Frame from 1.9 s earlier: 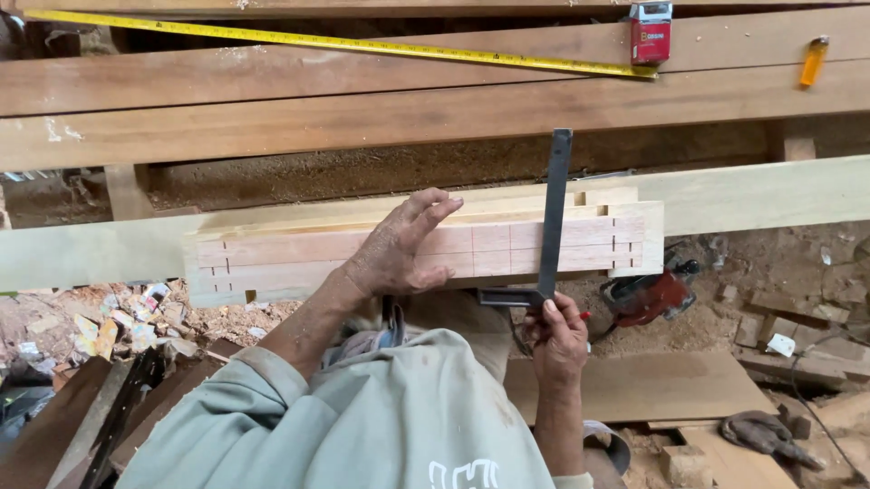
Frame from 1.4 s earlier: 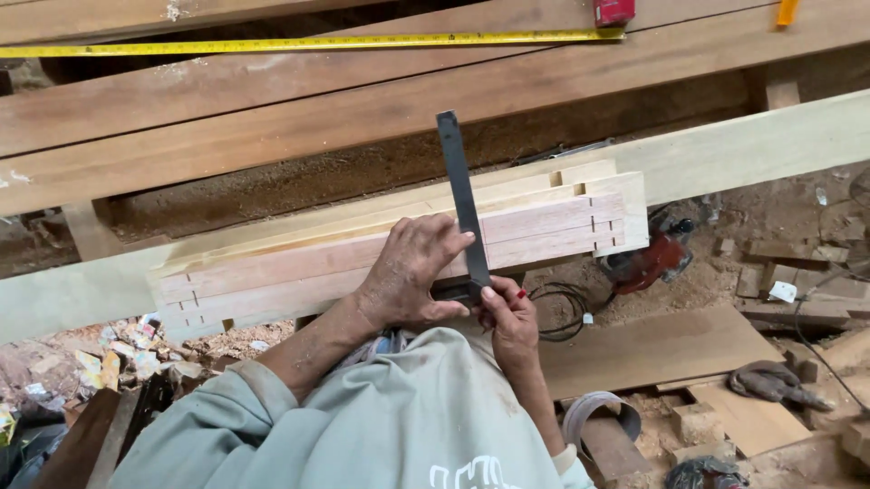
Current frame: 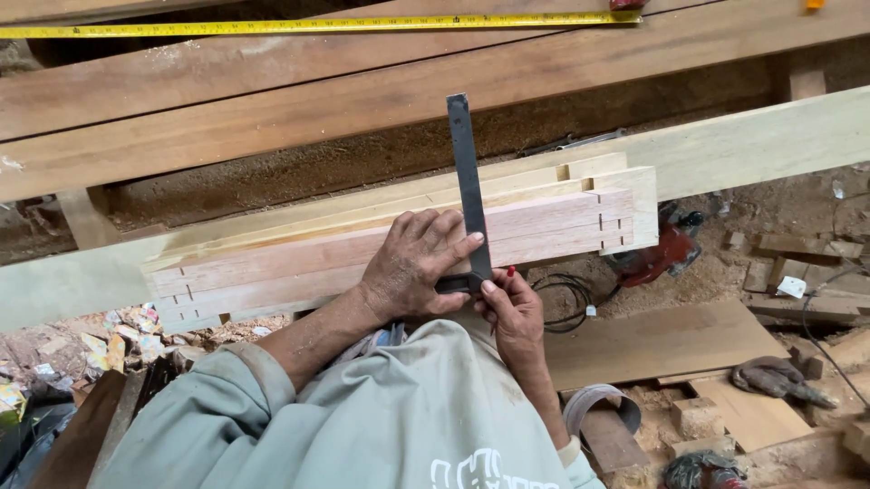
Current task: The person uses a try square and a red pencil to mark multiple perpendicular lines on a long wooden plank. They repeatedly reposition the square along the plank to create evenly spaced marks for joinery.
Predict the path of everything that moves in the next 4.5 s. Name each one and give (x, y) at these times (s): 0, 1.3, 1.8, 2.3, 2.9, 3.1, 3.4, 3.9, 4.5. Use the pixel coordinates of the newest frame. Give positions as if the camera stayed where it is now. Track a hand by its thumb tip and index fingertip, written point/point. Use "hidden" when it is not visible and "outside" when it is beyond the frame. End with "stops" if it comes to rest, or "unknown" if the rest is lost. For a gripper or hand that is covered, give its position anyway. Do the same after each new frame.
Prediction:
red pencil: (510, 273) (536, 289) (528, 297) (524, 294) (522, 283) (520, 275) (521, 271) (521, 265) hidden
right hand: (486, 283)/(484, 274) (515, 257)/(514, 249) (509, 264)/(507, 256) (507, 261)/(505, 255) (504, 251)/(502, 245) (505, 243)/(502, 237) (505, 240)/(503, 235) (505, 235)/(501, 231) (509, 284)/(502, 309)

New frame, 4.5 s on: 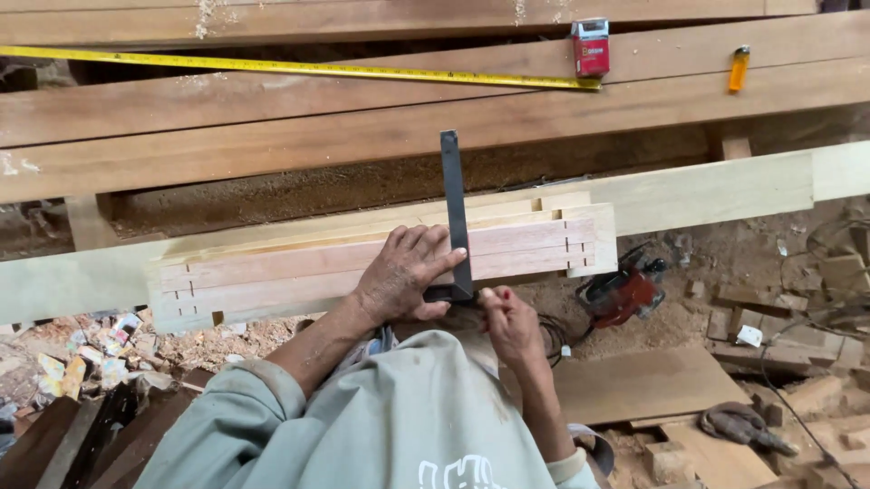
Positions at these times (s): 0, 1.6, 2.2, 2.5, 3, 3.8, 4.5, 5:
metal try square with black handle: (457, 221) (699, 200) stops
red pencil: hidden (687, 263) (712, 343) (704, 340) (629, 273) (462, 232) (518, 220) (607, 232)
pinkish wooden plank with notched ends: (377, 255) (377, 255) (379, 234) (382, 224) (416, 8) (404, 233) (384, 248) (377, 244)
left hand: (443, 306)/(463, 251) (484, 374)/(442, 327) (473, 232)/(434, 227) (468, 235)/(425, 217) (542, 123)/(425, 64) (359, 277)/(309, 266) (365, 302)/(334, 236) (188, 271)/(171, 278)
right hand: (486, 291)/(480, 315) (674, 247)/(673, 256) (691, 326)/(690, 328) (682, 322)/(676, 321) (567, 283)/(622, 254) (466, 245)/(460, 223) (515, 231)/(519, 206) (600, 234)/(594, 244)

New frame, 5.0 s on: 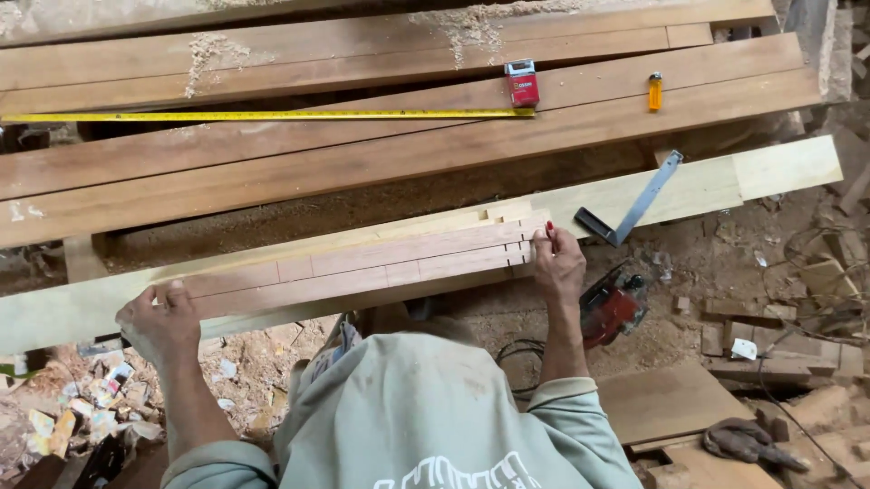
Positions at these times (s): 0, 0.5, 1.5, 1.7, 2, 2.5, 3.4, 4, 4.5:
red pencil: (549, 230) (539, 232) (533, 231) (532, 232) (536, 237) (494, 261) (510, 259) (499, 277) (504, 277)
left hand: (172, 286)/(156, 295) (161, 291)/(163, 296) stops
right hand: (542, 231)/(540, 243) (534, 233)/(532, 242) (528, 235)/(530, 235) (528, 235)/(529, 234) (529, 237)/(535, 227) (505, 258)/(507, 241) (516, 250)/(515, 239) (507, 255)/(500, 247) (502, 257)/(512, 239)

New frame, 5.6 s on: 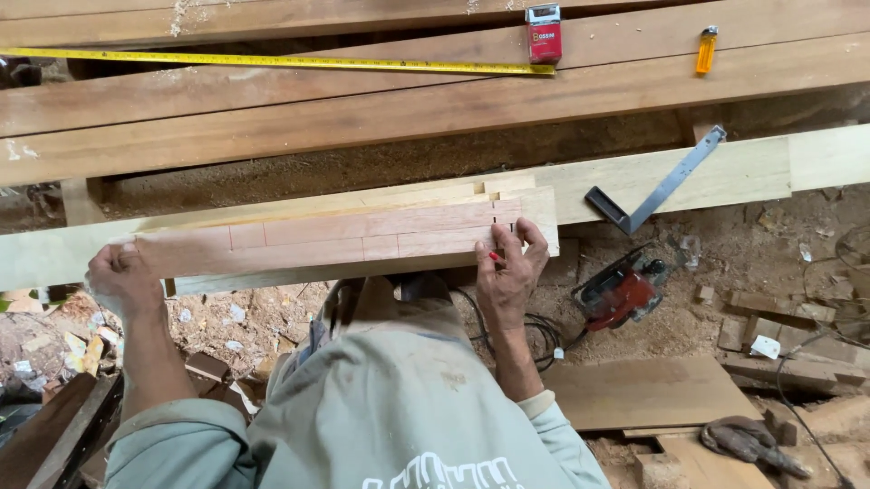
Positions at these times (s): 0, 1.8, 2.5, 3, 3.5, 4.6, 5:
pinkish wooden plank with notched ends: (324, 228) (361, 221) (341, 221) (357, 222) (358, 223) (340, 229) (318, 231)
pinkish wooden plank with notched ends: (326, 253) (356, 246) (335, 247) (352, 247) (352, 248) (334, 254) (310, 254)
left hand: (133, 262)/(130, 252) (115, 255)/(124, 249) (128, 254)/(124, 249) (120, 252)/(120, 251) (120, 252)/(122, 256) (119, 258)/(125, 258) (108, 260)/(120, 261)
right hand: (480, 242)/(493, 227) (563, 244)/(563, 236) (515, 217)/(528, 211) (549, 220)/(556, 208) (551, 216)/(557, 203) (524, 221)/(533, 212) (504, 218)/(509, 215)

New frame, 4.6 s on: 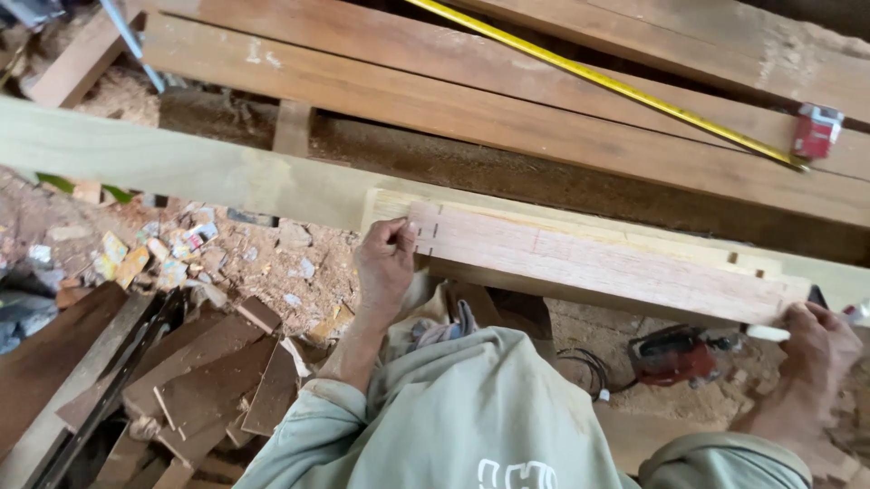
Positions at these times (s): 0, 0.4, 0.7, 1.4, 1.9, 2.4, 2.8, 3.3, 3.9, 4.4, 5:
metal try square with black handle: hidden (859, 309) (859, 309) (859, 309) (859, 309) (859, 309) (859, 309) (859, 309) (859, 311) (803, 317) (848, 388)
red pencil: hidden hidden (826, 316) (813, 322) (804, 326) (807, 324) (786, 344) (766, 364) (831, 338) hidden hidden
pinkish wooden plank with notched ends: (602, 258) (590, 255) (569, 253) (584, 259) (586, 265) (595, 263) stops
pinkish wooden plank with notched ends: (597, 283) (587, 278) (568, 276) (593, 281) (596, 288) (602, 287) (591, 282) stops
left hand: (411, 227)/(406, 227) (410, 229)/(402, 228) (396, 224)/(389, 226) (372, 215)/(364, 221) (367, 221)/(358, 226) (398, 227)/(392, 229) (402, 189)/(387, 185) (578, 300)/(591, 234) (615, 312)/(650, 256) (648, 340)/(667, 323) (596, 342)/(588, 322)
right hand: (794, 309)/(797, 302) (794, 305)/(793, 302) (786, 304)/(787, 301) (807, 306)/(794, 307) (800, 311)/(792, 309) (789, 311)/(782, 311) (722, 358)/(735, 364) (800, 351)/(813, 370) (814, 315)/(823, 341) (824, 328)/(810, 330) (809, 402)/(800, 410)

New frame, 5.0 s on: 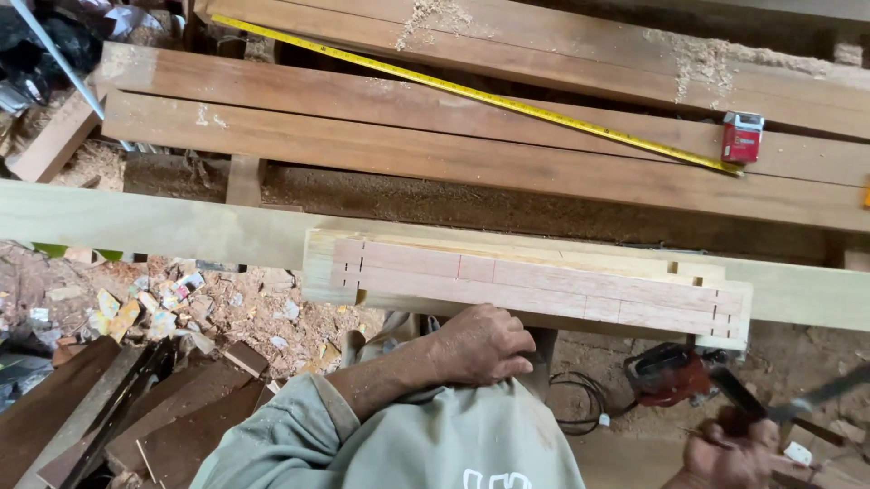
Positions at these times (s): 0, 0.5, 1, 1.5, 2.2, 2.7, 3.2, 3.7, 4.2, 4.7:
metal try square with black handle: (809, 401) (574, 279) (574, 267) (579, 266) stops
red pencil: hidden (608, 364) (600, 346) (610, 346) (617, 343) (615, 343) (615, 342) (668, 382) (634, 332) (631, 325)
left hand: (531, 367)/(527, 347) (547, 349)/(565, 285) (557, 345)/(590, 291) (559, 342)/(595, 293) stops
right hand: (767, 418)/(758, 427) (573, 349)/(572, 341) (569, 331)/(569, 324) (577, 329)/(577, 325) (581, 327)/(582, 321) (580, 328)/(582, 321) (579, 329)/(580, 322) (661, 351)/(631, 335) (619, 305)/(621, 298) (617, 296)/(618, 289)

